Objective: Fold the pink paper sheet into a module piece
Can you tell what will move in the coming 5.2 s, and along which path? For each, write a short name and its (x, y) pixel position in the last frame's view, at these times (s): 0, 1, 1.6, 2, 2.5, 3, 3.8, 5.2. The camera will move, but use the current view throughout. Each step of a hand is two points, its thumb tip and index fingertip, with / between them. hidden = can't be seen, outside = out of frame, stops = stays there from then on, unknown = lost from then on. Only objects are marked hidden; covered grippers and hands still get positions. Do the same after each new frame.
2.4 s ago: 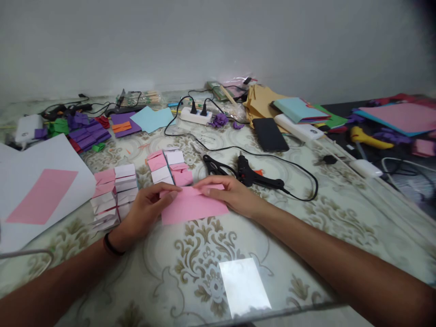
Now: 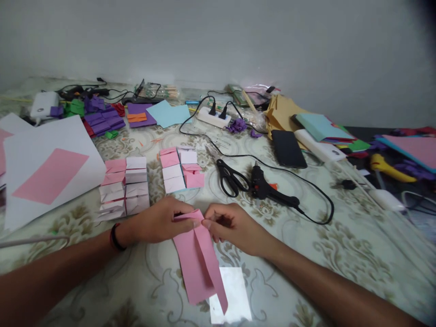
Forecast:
pink paper sheet: (198, 260) (198, 254) (198, 237) (198, 229) (195, 223) (205, 234) (205, 229) (198, 238)
left hand: (196, 219)/(175, 221) (198, 217)/(176, 220) (195, 204)/(173, 212) (193, 198)/(171, 208) (188, 191)/(172, 204) (197, 211)/(173, 215) unknown
right hand: (197, 230)/(210, 233) (196, 229)/(211, 235) (201, 228)/(215, 231) (201, 224)/(212, 228) (201, 227)/(217, 231) (200, 227)/(218, 228) (203, 218)/(211, 227) (203, 225)/(202, 225)

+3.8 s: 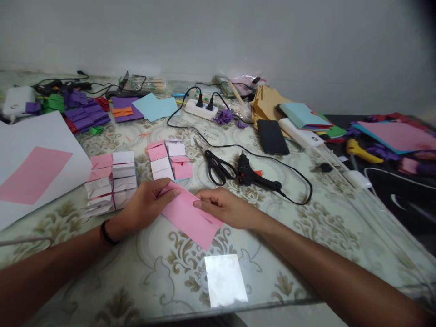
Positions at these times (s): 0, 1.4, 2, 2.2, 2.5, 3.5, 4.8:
pink paper sheet: (193, 216) (186, 225) (187, 225) (181, 217) (180, 217) (183, 214) (193, 240)
right hand: (190, 205)/(199, 214) (190, 213)/(190, 213) (188, 215)/(196, 217) (190, 219)/(202, 221) (199, 230)/(208, 228) (195, 212)/(207, 220) (188, 219)/(199, 222)

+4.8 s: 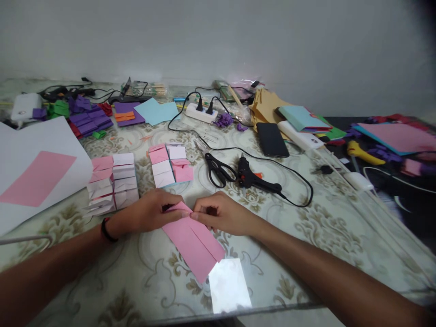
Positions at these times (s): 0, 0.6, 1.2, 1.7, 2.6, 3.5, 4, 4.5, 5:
pink paper sheet: (193, 242) (187, 229) (187, 229) (192, 239) (200, 248) (206, 249) (198, 246) (197, 245) (201, 245)
left hand: (186, 210)/(168, 217) (181, 193)/(167, 208) (182, 195)/(162, 209) (186, 209)/(184, 213) (186, 214)/(181, 220) (184, 208)/(177, 217) (180, 214)/(179, 219) stops
right hand: (189, 221)/(200, 224) (195, 225)/(215, 224) (194, 210)/(205, 217) (190, 223)/(201, 226) (193, 223)/(198, 229) (199, 227)/(204, 230) (198, 226)/(200, 229) (201, 228)/(202, 231) (197, 224)/(198, 227)

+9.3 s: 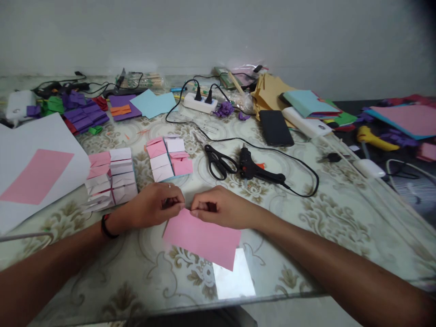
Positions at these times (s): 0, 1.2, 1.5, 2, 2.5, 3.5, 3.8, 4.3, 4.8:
right hand: (195, 215)/(199, 220) (196, 215)/(198, 220) (195, 215)/(198, 220) (195, 215)/(198, 220) (196, 216)/(199, 220) (192, 213)/(198, 217) (192, 212)/(198, 218) (194, 206)/(198, 209) (193, 209)/(198, 214)

